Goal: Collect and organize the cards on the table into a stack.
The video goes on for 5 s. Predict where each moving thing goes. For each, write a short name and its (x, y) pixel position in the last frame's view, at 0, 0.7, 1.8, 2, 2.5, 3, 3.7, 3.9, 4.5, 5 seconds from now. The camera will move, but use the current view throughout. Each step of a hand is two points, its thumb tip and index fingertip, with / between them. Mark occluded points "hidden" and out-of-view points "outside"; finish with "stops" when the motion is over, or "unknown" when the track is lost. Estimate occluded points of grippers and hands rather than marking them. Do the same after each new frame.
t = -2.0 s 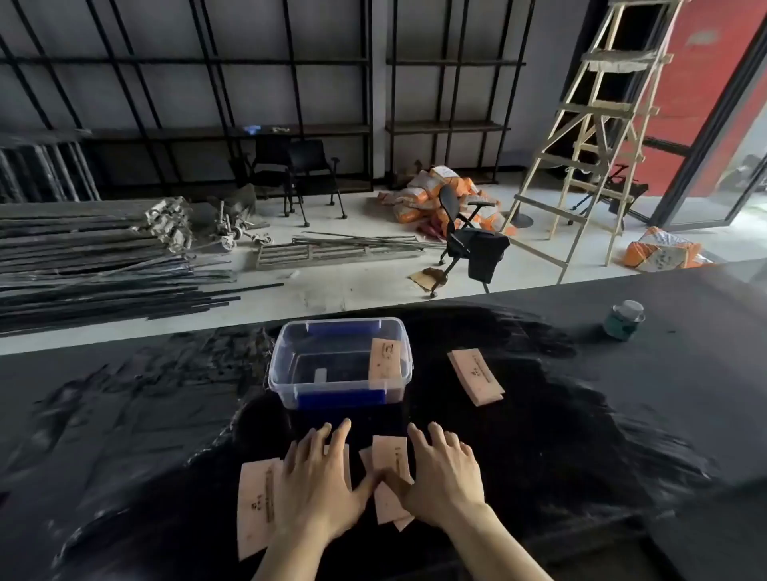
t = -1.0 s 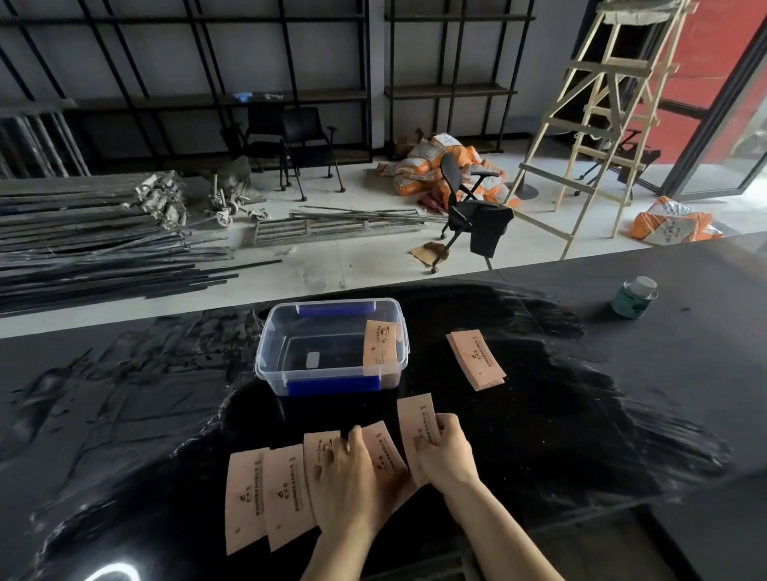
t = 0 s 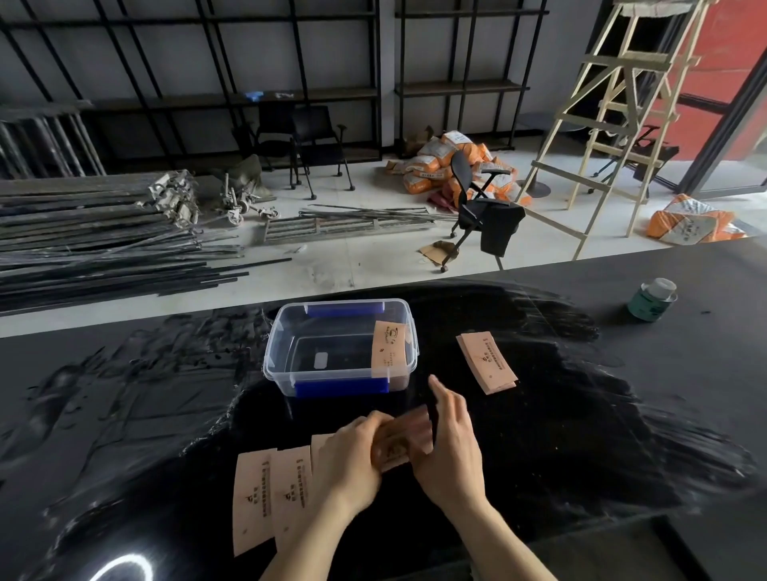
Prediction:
stack of pink cards: (401, 438) (383, 449) (364, 453) (365, 454) (377, 452) (361, 451) (374, 450) (366, 449) (384, 443) (473, 367)
small bunch of pink cards: (283, 494) (283, 484) (278, 472) (294, 452) (263, 487) (278, 462) hidden hidden hidden hidden
left hand: (380, 438)/(394, 411) (360, 467)/(318, 423) (301, 466)/(260, 455) (296, 462)/(284, 424) (364, 434)/(373, 414) (277, 468)/(258, 434) (364, 443)/(371, 415) (373, 458)/(364, 409) (377, 439)/(390, 425) (467, 381)/(463, 374)
right hand: (411, 444)/(429, 381) (399, 449)/(394, 433) (393, 449)/(386, 433) (394, 451)/(388, 434) (395, 454)/(382, 408) (388, 452)/(378, 428) (394, 448)/(382, 406) (392, 452)/(381, 430) (398, 439)/(393, 423) (491, 365)/(505, 348)

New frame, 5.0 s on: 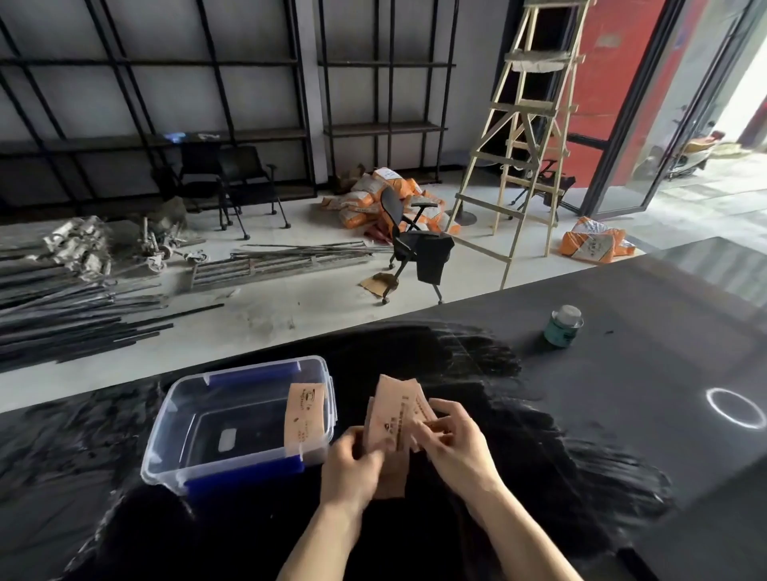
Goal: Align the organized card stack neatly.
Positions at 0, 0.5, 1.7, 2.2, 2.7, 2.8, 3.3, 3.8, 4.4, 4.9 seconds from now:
stack of pink cards: (391, 431) (412, 405) (309, 480) (241, 540) (240, 541) (238, 542) (248, 543) (259, 533) (232, 573) (229, 572)
left hand: (387, 446)/(382, 439) (414, 396)/(395, 404) (308, 495)/(289, 456) outside/(217, 532) (200, 516)/(221, 514) (196, 513)/(230, 517) (204, 525)/(265, 522) outside/(233, 536) outside/(234, 539) (168, 550)/(193, 530)
right hand: (411, 425)/(425, 402) (421, 395)/(422, 389) (316, 483)/(326, 446) outside/(245, 512) (287, 502)/(241, 499) (274, 505)/(228, 518) (296, 492)/(244, 537) (323, 476)/(278, 505) (284, 502)/(271, 531) (278, 502)/(262, 538)

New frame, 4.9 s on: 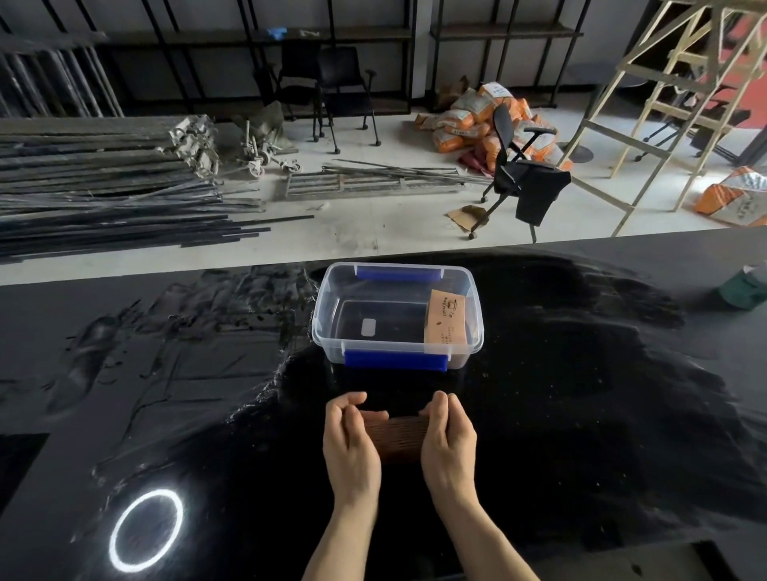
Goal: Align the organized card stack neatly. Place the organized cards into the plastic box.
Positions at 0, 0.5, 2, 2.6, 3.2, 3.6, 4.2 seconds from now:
stack of pink cards: (399, 437) (399, 437) (381, 393) (358, 359) (426, 405) stops
clear plastic box with blue clips: (397, 315) (397, 315) (398, 310) (410, 348) (422, 410) (425, 409) (428, 413)
left hand: (347, 406)/(367, 396) (351, 411)/(372, 407) (383, 392)/(376, 384) (356, 353)/(355, 351) (433, 403)/(380, 389) (443, 400)/(386, 384) (429, 414)/(409, 418)
right hand: (442, 392)/(425, 418) (442, 395)/(427, 421) (411, 349)/(414, 338) (419, 404)/(408, 388) (439, 509)/(426, 481) (460, 483)/(428, 458) (457, 465)/(425, 449)

